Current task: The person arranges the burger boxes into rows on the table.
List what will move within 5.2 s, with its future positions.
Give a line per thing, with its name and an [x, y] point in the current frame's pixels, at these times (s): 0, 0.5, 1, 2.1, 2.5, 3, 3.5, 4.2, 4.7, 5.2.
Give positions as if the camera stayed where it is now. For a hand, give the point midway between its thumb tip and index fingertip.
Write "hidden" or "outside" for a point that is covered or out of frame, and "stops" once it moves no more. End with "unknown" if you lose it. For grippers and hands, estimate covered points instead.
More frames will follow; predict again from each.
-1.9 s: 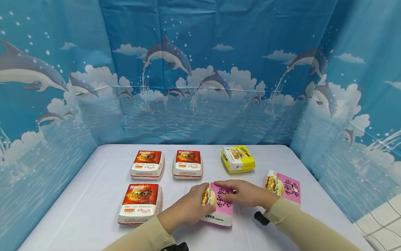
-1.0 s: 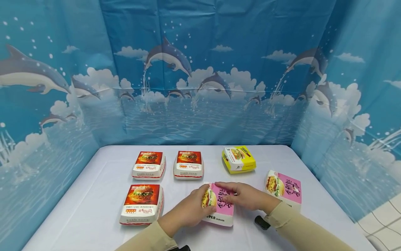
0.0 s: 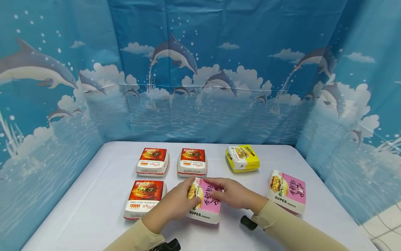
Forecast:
left hand: [205, 188] [200, 189] [200, 190] [201, 192] [204, 194] [203, 196] [200, 196] stops
right hand: [211, 187] [205, 187] [206, 188] [208, 197] [208, 197] [210, 195] [209, 202] [208, 198] stops

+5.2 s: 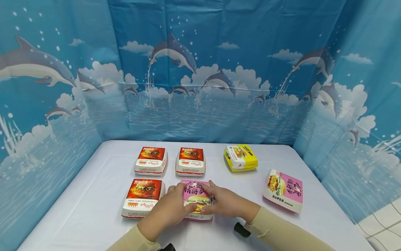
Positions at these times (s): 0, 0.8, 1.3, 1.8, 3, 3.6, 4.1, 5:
left hand: [197, 195] [196, 196] [196, 196] [196, 195] [199, 187] [205, 179] [213, 172] [232, 160]

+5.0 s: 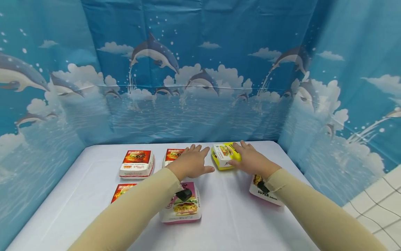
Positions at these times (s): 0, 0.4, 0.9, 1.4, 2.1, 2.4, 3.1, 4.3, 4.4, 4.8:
yellow burger box: [226, 155] [227, 156] [228, 156] [228, 156] [228, 156] [228, 156] [227, 157] [223, 157] [222, 158] [218, 161]
left hand: [218, 159] [224, 153] [228, 154] [227, 155] [227, 153] [225, 152] [225, 153] [221, 153] [220, 154] [217, 158]
right hand: [237, 153] [240, 151] [240, 155] [240, 157] [241, 158] [242, 159] [241, 158] [236, 157] [235, 158] [232, 161]

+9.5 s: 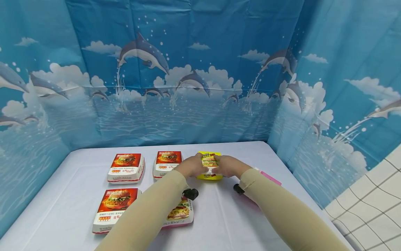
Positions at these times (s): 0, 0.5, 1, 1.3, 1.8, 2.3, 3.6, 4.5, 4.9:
left hand: [211, 163] [210, 163] [210, 162] [209, 162] [209, 162] [209, 162] [209, 162] [222, 159] [239, 167]
right hand: [219, 164] [219, 163] [219, 163] [219, 163] [219, 162] [218, 162] [220, 162] [233, 155] [253, 161]

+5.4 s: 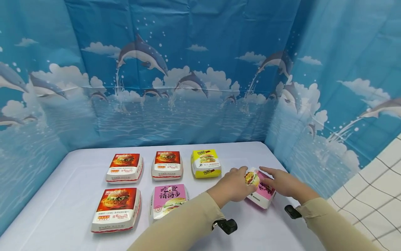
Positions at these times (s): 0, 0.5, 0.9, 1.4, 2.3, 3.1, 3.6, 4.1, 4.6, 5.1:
pink burger box: [259, 188] [259, 189] [259, 189] [258, 189] [258, 189] [258, 189] [249, 190] [234, 194] [226, 197] [224, 198]
left hand: [258, 179] [263, 184] [261, 184] [261, 185] [261, 184] [260, 185] [251, 185] [237, 187] [228, 189] [225, 191]

